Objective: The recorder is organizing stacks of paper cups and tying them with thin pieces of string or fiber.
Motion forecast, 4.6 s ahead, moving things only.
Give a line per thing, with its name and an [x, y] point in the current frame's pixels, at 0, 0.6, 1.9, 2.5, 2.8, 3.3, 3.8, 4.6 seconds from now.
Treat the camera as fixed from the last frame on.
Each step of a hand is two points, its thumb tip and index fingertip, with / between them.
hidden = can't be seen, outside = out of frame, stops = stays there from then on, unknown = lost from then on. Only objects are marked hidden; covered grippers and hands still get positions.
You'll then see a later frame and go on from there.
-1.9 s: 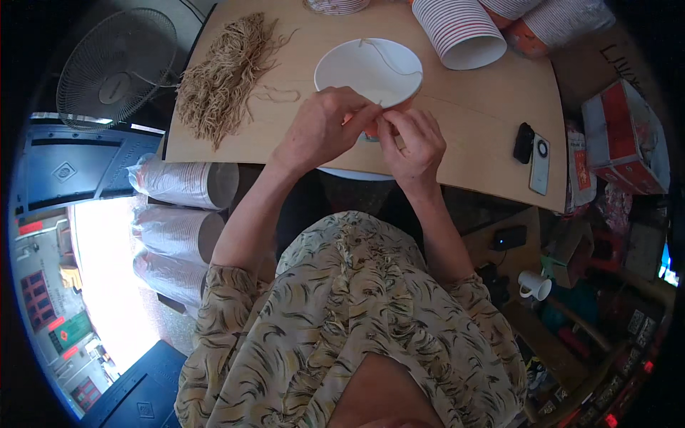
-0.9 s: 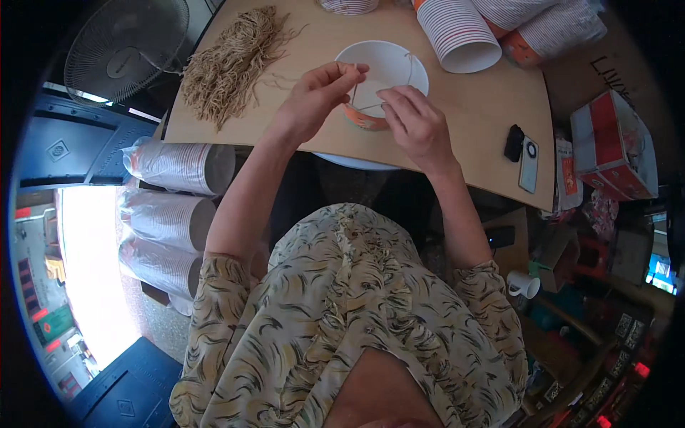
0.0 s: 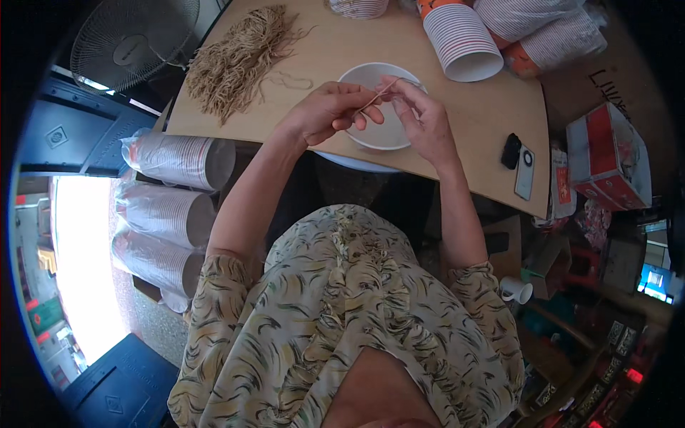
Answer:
thin tan string: [377, 96] [378, 102] [376, 99] [373, 104] [373, 105] [373, 112] [374, 114] [383, 118]
left hand: [370, 91]/[379, 105] [371, 93]/[378, 104] [366, 108]/[368, 97] [363, 110]/[362, 103] [361, 108]/[362, 102] [363, 111]/[367, 108] [367, 114]/[368, 111] [367, 115]/[369, 113]
right hand: [395, 100]/[386, 79] [394, 104]/[395, 100] [379, 95]/[374, 99] [377, 101]/[372, 107] [386, 101]/[382, 98] [378, 121]/[380, 112] [377, 118]/[379, 119] [394, 105]/[387, 102]

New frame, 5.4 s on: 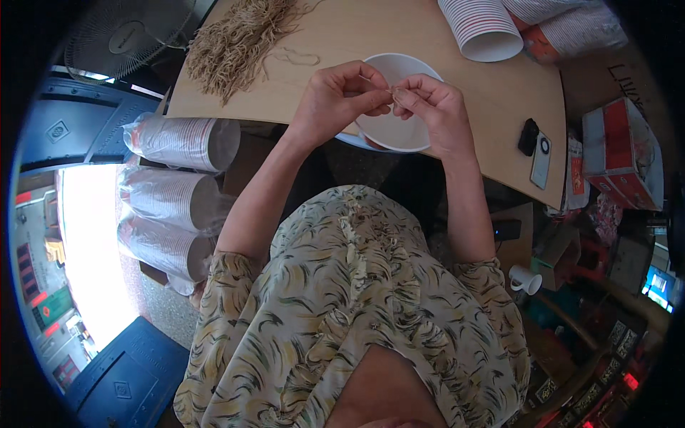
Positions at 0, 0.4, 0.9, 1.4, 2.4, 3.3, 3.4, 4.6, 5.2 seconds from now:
thin tan string: [392, 96] [391, 94] [396, 93] [396, 98] [398, 95] [399, 95] [400, 96] [440, 96] [323, 46]
left hand: [384, 94]/[384, 90] [385, 95]/[385, 92] [383, 95]/[379, 94] [387, 100]/[384, 99] [385, 101]/[382, 88] [385, 97]/[385, 81] [383, 93]/[387, 78] [359, 109]/[360, 95] [338, 51]/[344, 40]
right hand: [400, 92]/[393, 90] [399, 92]/[392, 93] [405, 89]/[398, 88] [402, 90]/[395, 95] [408, 86]/[403, 91] [413, 86]/[408, 88] [406, 92]/[402, 94] [502, 94]/[493, 104] [519, 88]/[495, 50]

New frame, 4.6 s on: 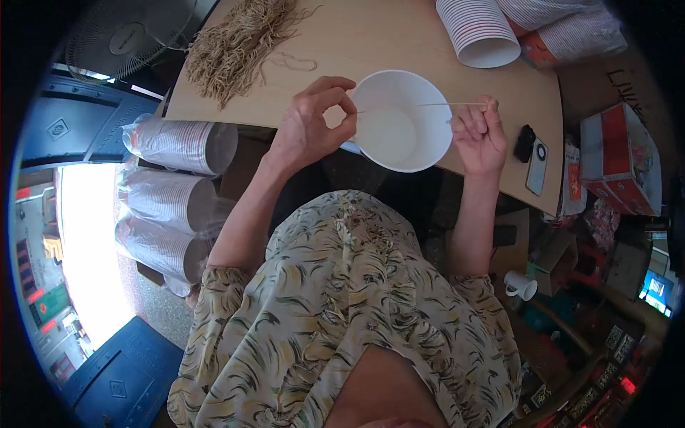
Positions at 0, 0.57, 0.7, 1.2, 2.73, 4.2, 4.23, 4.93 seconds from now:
orange printed paper cup: [400, 121] [390, 103] [400, 105] outside outside hidden hidden hidden
thin tan string: [433, 105] [318, 54] hidden hidden hidden hidden hidden hidden
orange printed paper cup: hidden hidden hidden hidden [490, 49] [370, 68] stops
left hand: [352, 118]/[353, 103] [332, 60]/[338, 48] [342, 53]/[353, 41] outside [485, 29]/[489, 23] [280, 69]/[280, 64] [281, 68]/[282, 64] [327, 143]/[326, 134]
right hand: [496, 102]/[486, 113] [511, 98]/[490, 58] [483, 94]/[443, 74] outside [501, 42]/[491, 43] [388, 117]/[388, 101] [389, 121]/[391, 105] [337, 134]/[328, 137]

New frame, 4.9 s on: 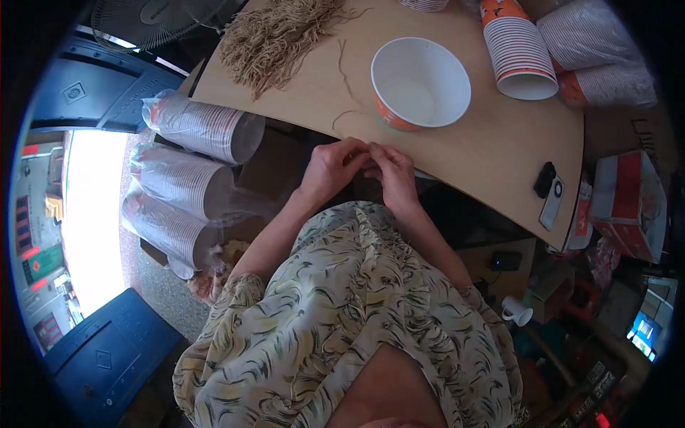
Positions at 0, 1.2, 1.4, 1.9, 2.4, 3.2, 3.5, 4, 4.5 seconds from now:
thin tan string: [342, 123] [423, 219] [418, 196] [375, 199] [414, 184] [427, 199] [424, 208] [425, 217] [414, 215]
left hand: [363, 154]/[364, 144] [326, 44]/[334, 34] [384, 162]/[377, 188] [389, 171]/[391, 177] [405, 202]/[404, 200] [406, 228]/[405, 226] [403, 233]/[402, 231] [416, 182]/[422, 164] [417, 185]/[400, 195]
right hand: [373, 146]/[363, 146] [436, 218]/[428, 225] [421, 200]/[421, 197] [383, 216]/[383, 208] [412, 188]/[400, 185] [442, 176]/[425, 180] [440, 173]/[423, 176] [429, 183]/[417, 189] [418, 198]/[419, 198]

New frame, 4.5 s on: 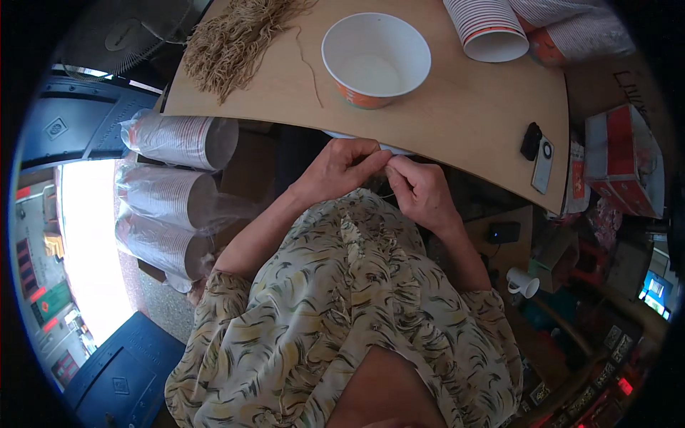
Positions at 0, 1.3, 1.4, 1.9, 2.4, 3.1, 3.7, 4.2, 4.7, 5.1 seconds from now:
orange printed paper cup: [376, 60] [376, 60] [385, 43] [382, 50] [386, 88] [370, 92] [365, 92] [365, 93] [363, 76] [364, 74]
thin tan string: [390, 190] [410, 180] [410, 178] [413, 168] [412, 89] [375, 93] [366, 94] [369, 96] [385, 81] [389, 84]
left hand: [387, 158]/[372, 171] [342, 93]/[356, 71] [341, 89]/[358, 64] [359, 46]/[368, 38] [360, 64]/[371, 62] [334, 71]/[351, 65] [338, 69]/[346, 68] [339, 83]/[346, 75] [362, 90]/[360, 75] [361, 94]/[363, 78]
right hand: [390, 172]/[392, 171] [420, 140]/[418, 140] [422, 137]/[420, 136] [432, 124]/[431, 122] [411, 89]/[418, 85] [374, 94]/[382, 89] [364, 98]/[372, 91] [368, 99]/[375, 92] [386, 92]/[394, 89] [387, 91]/[394, 92]

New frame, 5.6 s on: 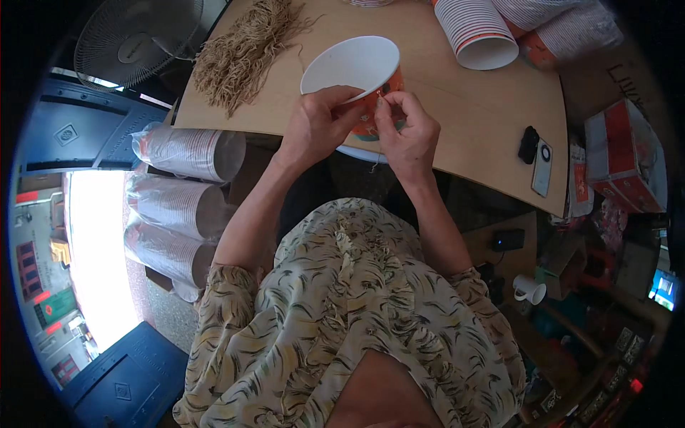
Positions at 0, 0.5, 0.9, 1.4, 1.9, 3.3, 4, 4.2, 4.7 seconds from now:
thin tan string: [381, 98] [391, 116] [399, 122] [401, 114] [398, 105] [441, 112] [447, 115] [445, 114] [452, 115]
left hand: [361, 110]/[364, 94] [383, 124]/[385, 118] [387, 126]/[392, 118] [384, 111]/[380, 107] [392, 111]/[392, 102] [428, 108]/[419, 113] [434, 107]/[431, 120] [447, 99]/[445, 123] [437, 107]/[443, 113]
right hand: [379, 103]/[385, 104] [394, 121]/[392, 118] [405, 120]/[399, 132] [405, 117]/[405, 120] [395, 114]/[392, 106] [460, 108]/[453, 110] [461, 113]/[453, 117] [467, 113]/[459, 113] [468, 112]/[464, 114]

